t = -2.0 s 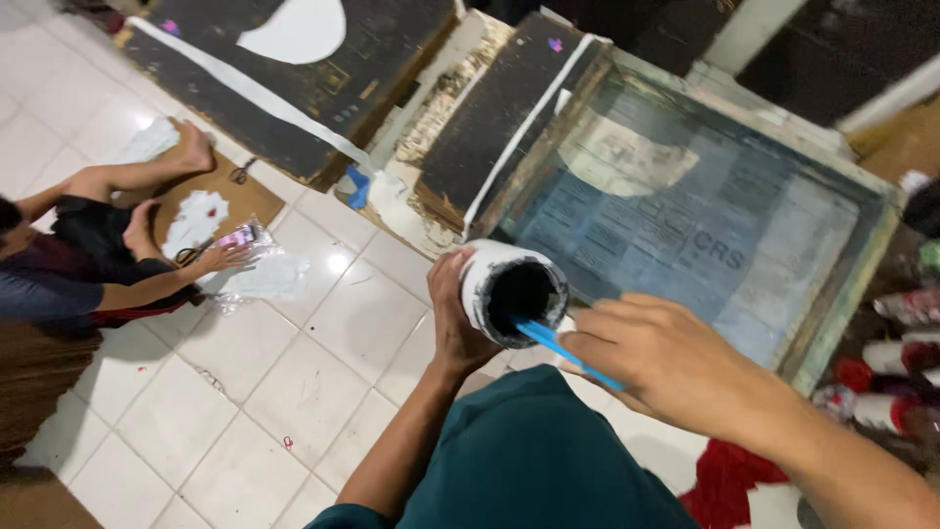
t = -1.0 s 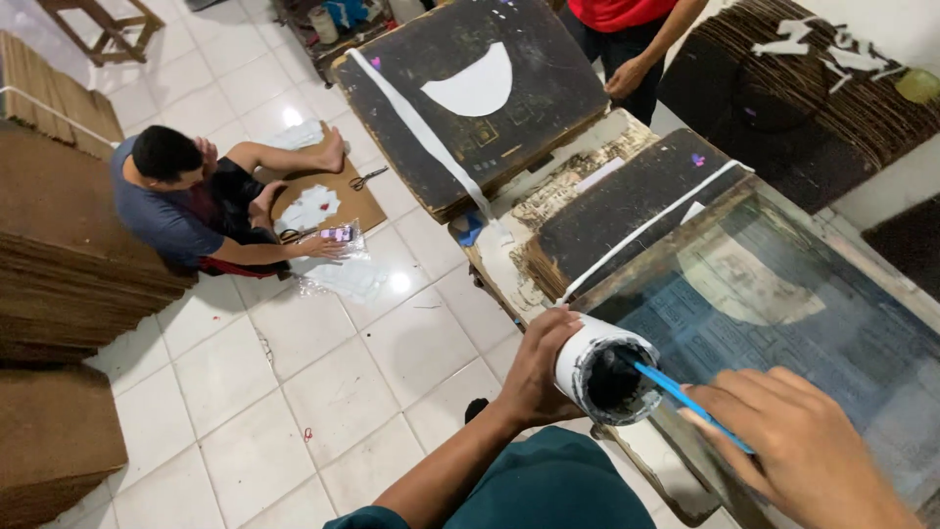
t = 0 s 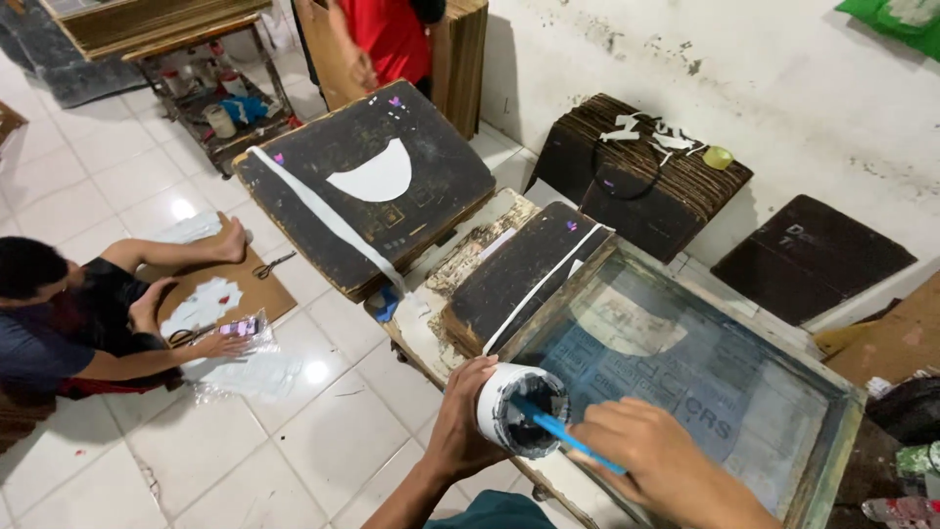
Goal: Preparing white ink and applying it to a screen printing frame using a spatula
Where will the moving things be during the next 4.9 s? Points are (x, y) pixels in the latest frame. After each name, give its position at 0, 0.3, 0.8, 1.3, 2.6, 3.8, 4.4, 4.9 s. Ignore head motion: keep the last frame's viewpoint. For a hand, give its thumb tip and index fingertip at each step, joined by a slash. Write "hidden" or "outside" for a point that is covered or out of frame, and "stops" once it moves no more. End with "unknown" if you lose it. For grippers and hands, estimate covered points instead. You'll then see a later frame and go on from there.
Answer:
white ink jar: (521, 408) (519, 398) (513, 391) (531, 402) (514, 415) (569, 310) (607, 325) (624, 301)
blue plastic spatula: (567, 438) (569, 433) (586, 438) (592, 427) (539, 445) (618, 359) (610, 402) (630, 385)
left hand: (528, 440)/(494, 372) (518, 423)/(488, 362) (514, 395)/(483, 366) (535, 409)/(505, 359) (505, 438)/(504, 369) (548, 318)/(573, 276) (598, 334)/(622, 295) (617, 315)/(633, 266)
right hand: (575, 447)/(570, 441) (588, 445)/(579, 437) (577, 439)/(582, 455) (589, 430)/(583, 432) (538, 463)/(546, 444) (617, 358)/(603, 371) (620, 416)/(609, 421) (643, 413)/(629, 417)

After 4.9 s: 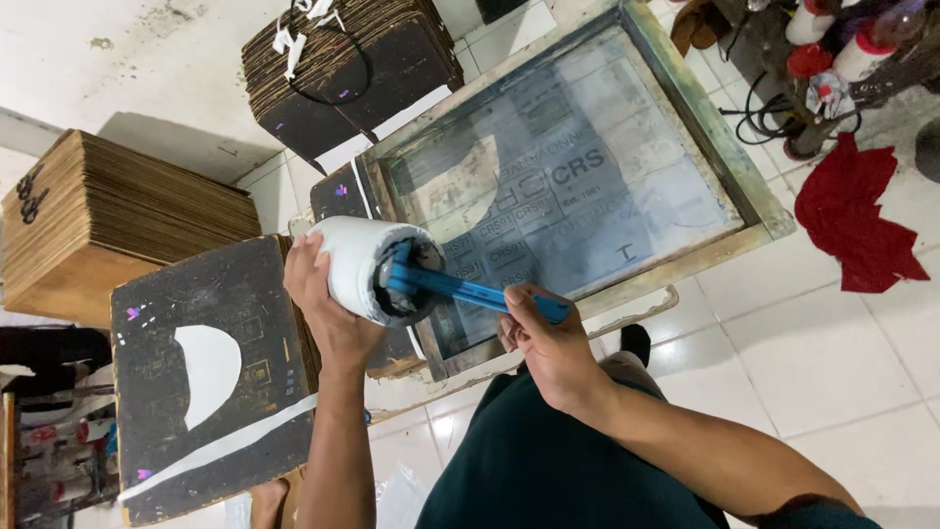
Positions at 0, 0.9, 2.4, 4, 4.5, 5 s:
white ink jar: (376, 269) (381, 280) (364, 305) outside outside outside
blue plastic spatula: (476, 294) (494, 288) (521, 255) outside outside outside
left hand: (397, 274)/(329, 254) (415, 301)/(343, 270) (397, 337)/(330, 301) outside outside outside
right hand: (508, 297)/(506, 312) (537, 289)/(551, 324) (551, 240)/(549, 247) (465, 404)/(446, 416) (679, 433)/(665, 419) (708, 453)/(705, 433)

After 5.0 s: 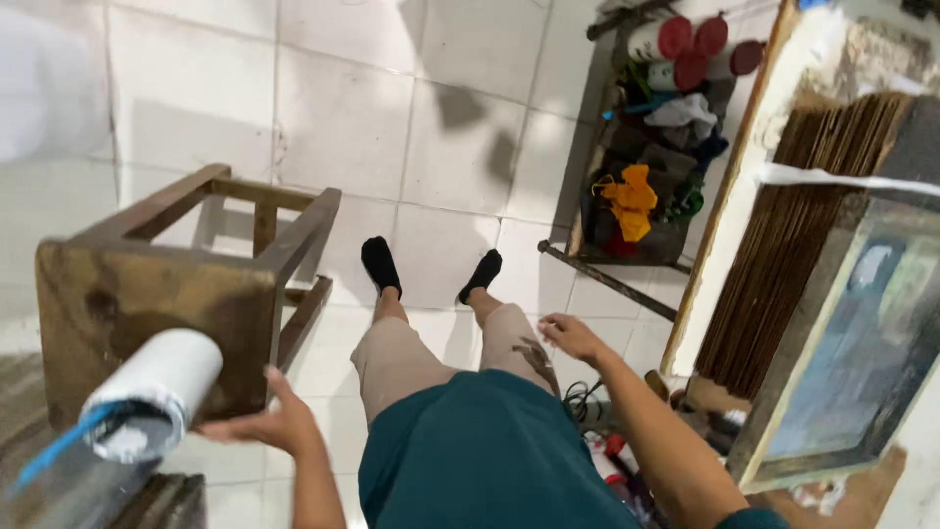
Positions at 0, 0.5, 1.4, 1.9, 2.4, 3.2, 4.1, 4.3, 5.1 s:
wooden screen printing frame: (849, 345) (849, 345) (849, 345) (849, 345) (849, 345) (849, 345) (849, 345) (923, 363) (878, 402)
red-edged squeegee: hidden hidden (667, 159) (667, 159) (655, 137) (761, 264) (744, 481) (757, 482) (793, 525)
left hand: (270, 370)/(205, 430) (436, 356)/(402, 351) (446, 297)/(425, 278) unknown
right hand: (539, 328)/(539, 327) (512, 328)/(524, 317) (563, 207)/(561, 201) (671, 139)/(666, 138) (646, 144)/(645, 150) (711, 291)/(712, 276) (776, 498)/(744, 501) (786, 493)/(765, 495) outside

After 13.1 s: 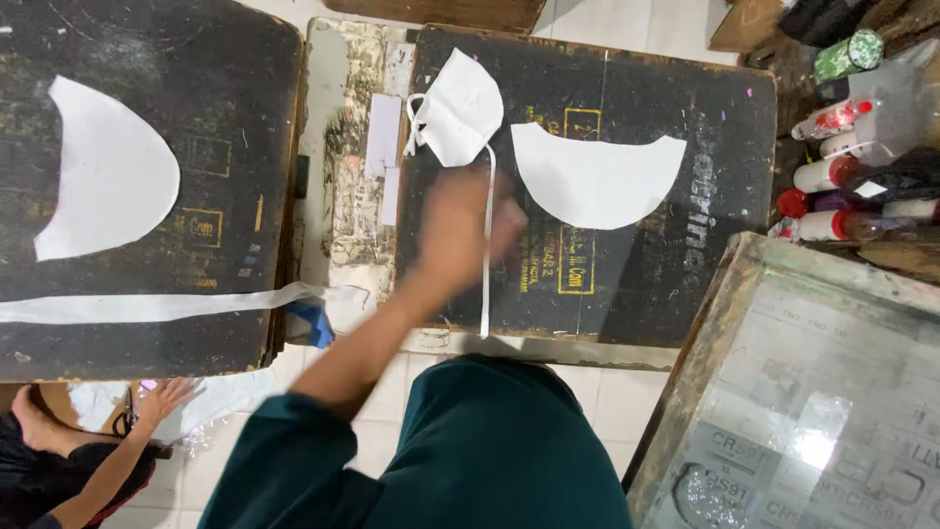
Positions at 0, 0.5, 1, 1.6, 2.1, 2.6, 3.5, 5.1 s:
wooden screen printing frame: hidden hidden (801, 232) (728, 176) (704, 165) (691, 165) (679, 176) (690, 178)
red-edged squeegee: hidden hidden outside (867, 238) (844, 224) (834, 218) (830, 233) (872, 305)
left hand: (512, 217)/(507, 215) (662, 472)/(667, 437) (619, 304)/(591, 233) (568, 246)/(529, 198) (552, 222)/(528, 176) (550, 214)/(525, 168) (549, 215)/(525, 168) (550, 205)/(526, 153)

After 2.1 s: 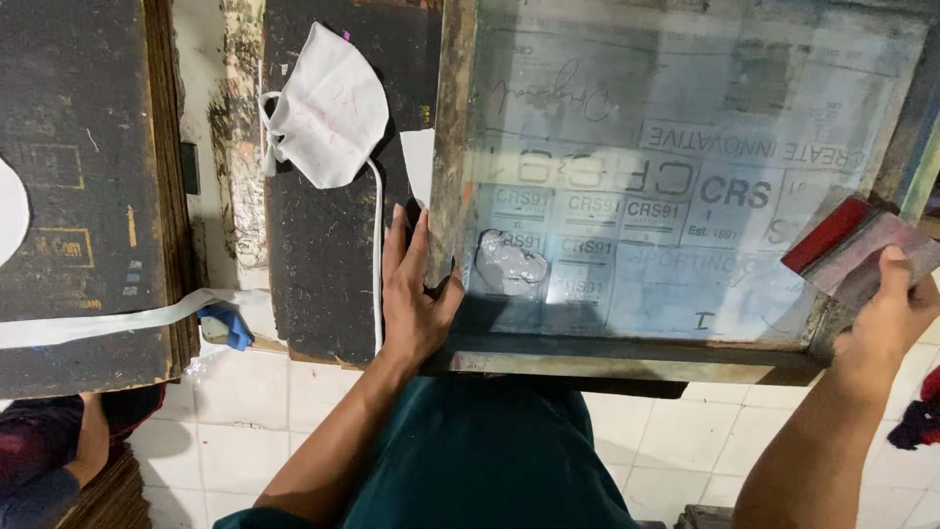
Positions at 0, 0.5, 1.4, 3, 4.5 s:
wooden screen printing frame: (676, 184) (662, 177) (651, 183) (658, 195) (621, 153)
red-edged squeegee: (859, 253) (851, 241) (846, 250) (864, 355) (494, 273)
left hand: (456, 268)/(423, 213) (457, 253)/(424, 198) (456, 255)/(426, 196) (458, 243)/(422, 180) (437, 222)/(416, 172)
right hand: (891, 255)/(892, 257) (892, 245)/(884, 244) (888, 253)/(884, 264) (891, 373)/(891, 339) (522, 284)/(502, 261)

